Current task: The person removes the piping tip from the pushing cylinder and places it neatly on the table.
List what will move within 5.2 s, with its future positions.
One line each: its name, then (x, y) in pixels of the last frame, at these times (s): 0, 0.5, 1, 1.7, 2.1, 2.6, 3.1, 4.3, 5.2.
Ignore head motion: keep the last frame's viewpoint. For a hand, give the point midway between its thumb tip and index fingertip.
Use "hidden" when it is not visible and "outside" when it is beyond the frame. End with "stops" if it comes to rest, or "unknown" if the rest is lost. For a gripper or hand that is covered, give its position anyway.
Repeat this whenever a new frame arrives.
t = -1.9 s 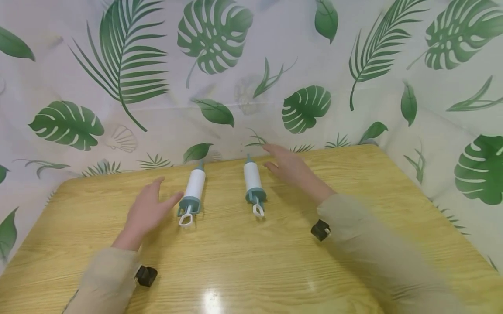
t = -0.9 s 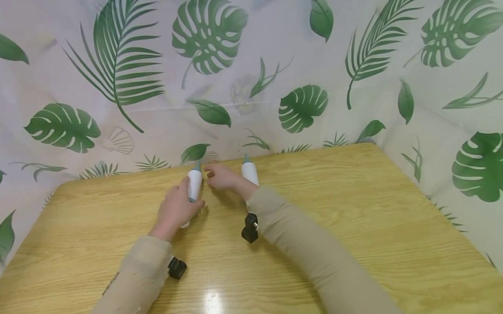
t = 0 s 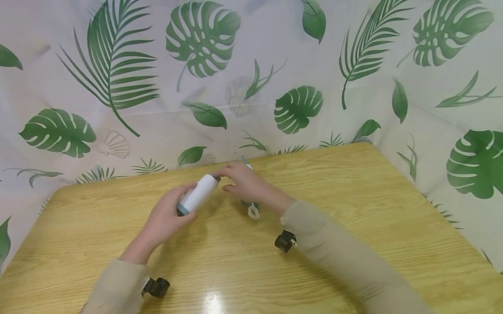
white piping cylinder: (196, 195) (214, 215) (223, 228) (226, 229) (225, 228) (223, 226) (223, 227) (222, 230) (222, 232)
teal piping tip: (230, 186) (253, 200) (264, 213) (267, 216) (268, 217) (267, 215) (268, 218) hidden hidden
teal screw ring: (215, 178) (243, 200) (254, 215) (258, 222) (257, 220) (256, 219) (257, 220) (256, 223) (256, 225)
left hand: (209, 194) (221, 212) (232, 224) (236, 224) (235, 222) (234, 222) (233, 223) (233, 224) (232, 227)
right hand: (228, 181) (247, 200) (258, 215) (262, 219) (262, 217) (262, 214) (262, 216) stops

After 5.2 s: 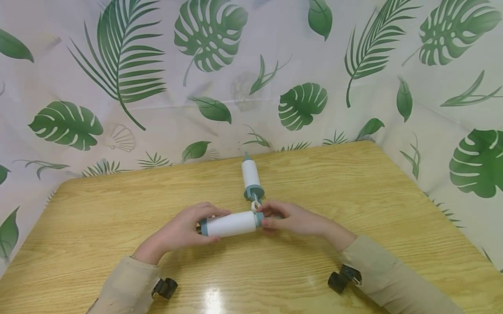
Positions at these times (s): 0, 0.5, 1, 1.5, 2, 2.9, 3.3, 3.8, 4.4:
white piping cylinder: (228, 224) (226, 226) (226, 228) (225, 227) (225, 225) (217, 210) stops
teal piping tip: hidden (276, 216) (277, 217) (277, 216) (275, 218) (263, 216) (256, 214) (249, 217) (247, 214)
teal screw ring: (259, 220) (263, 217) (265, 217) (265, 216) (262, 218) (249, 216) (244, 215) (248, 217) (253, 213)
left hand: (236, 221) (233, 222) (234, 224) (234, 223) (238, 218) (255, 214) (250, 213) (255, 213) (256, 208)

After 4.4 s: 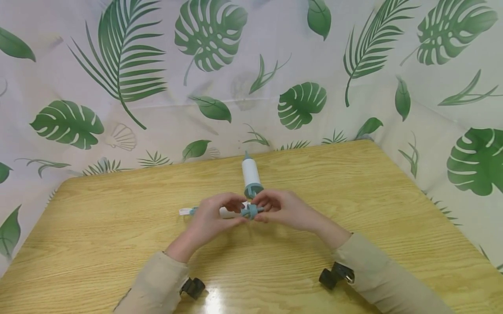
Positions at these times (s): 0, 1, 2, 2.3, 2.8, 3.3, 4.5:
white piping cylinder: (251, 176) (251, 176) (251, 176) (251, 176) (251, 176) (254, 174) (258, 157)
teal piping tip: (247, 212) (262, 206) (275, 209) stops
teal screw ring: (252, 211) (282, 203) (294, 207) stops
teal piping tip: (246, 154) (246, 154) (246, 154) (246, 154) (246, 154) (246, 154) (260, 129)
teal screw ring: (248, 158) (248, 158) (248, 158) (248, 158) (248, 158) (248, 158) (260, 136)
left hand: (255, 206) (262, 205) (277, 208) (276, 208) (276, 196) (267, 181) (267, 163)
right hand: (262, 207) (287, 200) (297, 202) (296, 204) (294, 197) (268, 160) (264, 148)

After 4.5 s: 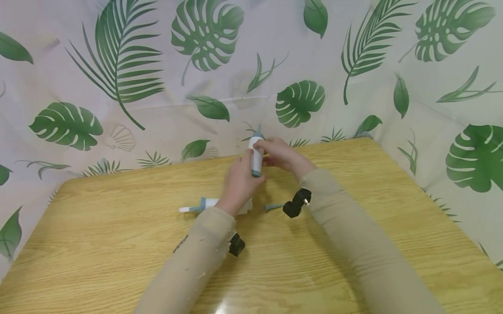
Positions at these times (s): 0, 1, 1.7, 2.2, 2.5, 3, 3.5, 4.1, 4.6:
white piping cylinder: (256, 156) (241, 162) (233, 172) (232, 173) (231, 173) (231, 176) stops
teal piping tip: (259, 128) (272, 146) (262, 169) (261, 169) (261, 170) hidden hidden hidden (262, 173)
teal screw ring: (258, 135) (258, 153) (252, 171) stops
left hand: (266, 162) (240, 165) (233, 171) (234, 174) stops
right hand: (262, 147) (266, 153) (260, 168) (258, 168) (257, 169) (259, 171) stops

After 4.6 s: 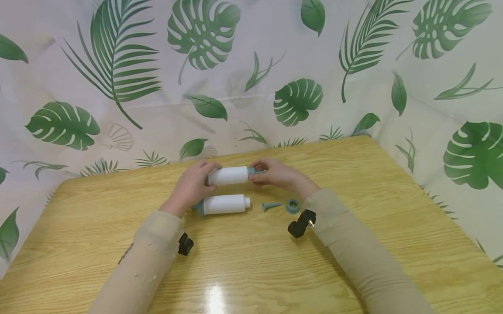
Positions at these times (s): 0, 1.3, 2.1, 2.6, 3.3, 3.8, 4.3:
teal piping tip: (260, 172) hidden hidden hidden (246, 181) (244, 181) (239, 179)
teal screw ring: (251, 173) (257, 172) (256, 176) (245, 179) (238, 181) (242, 181) (244, 180)
left hand: (230, 176) (226, 178) (229, 177) (252, 180) (246, 179) (250, 181) (251, 178)

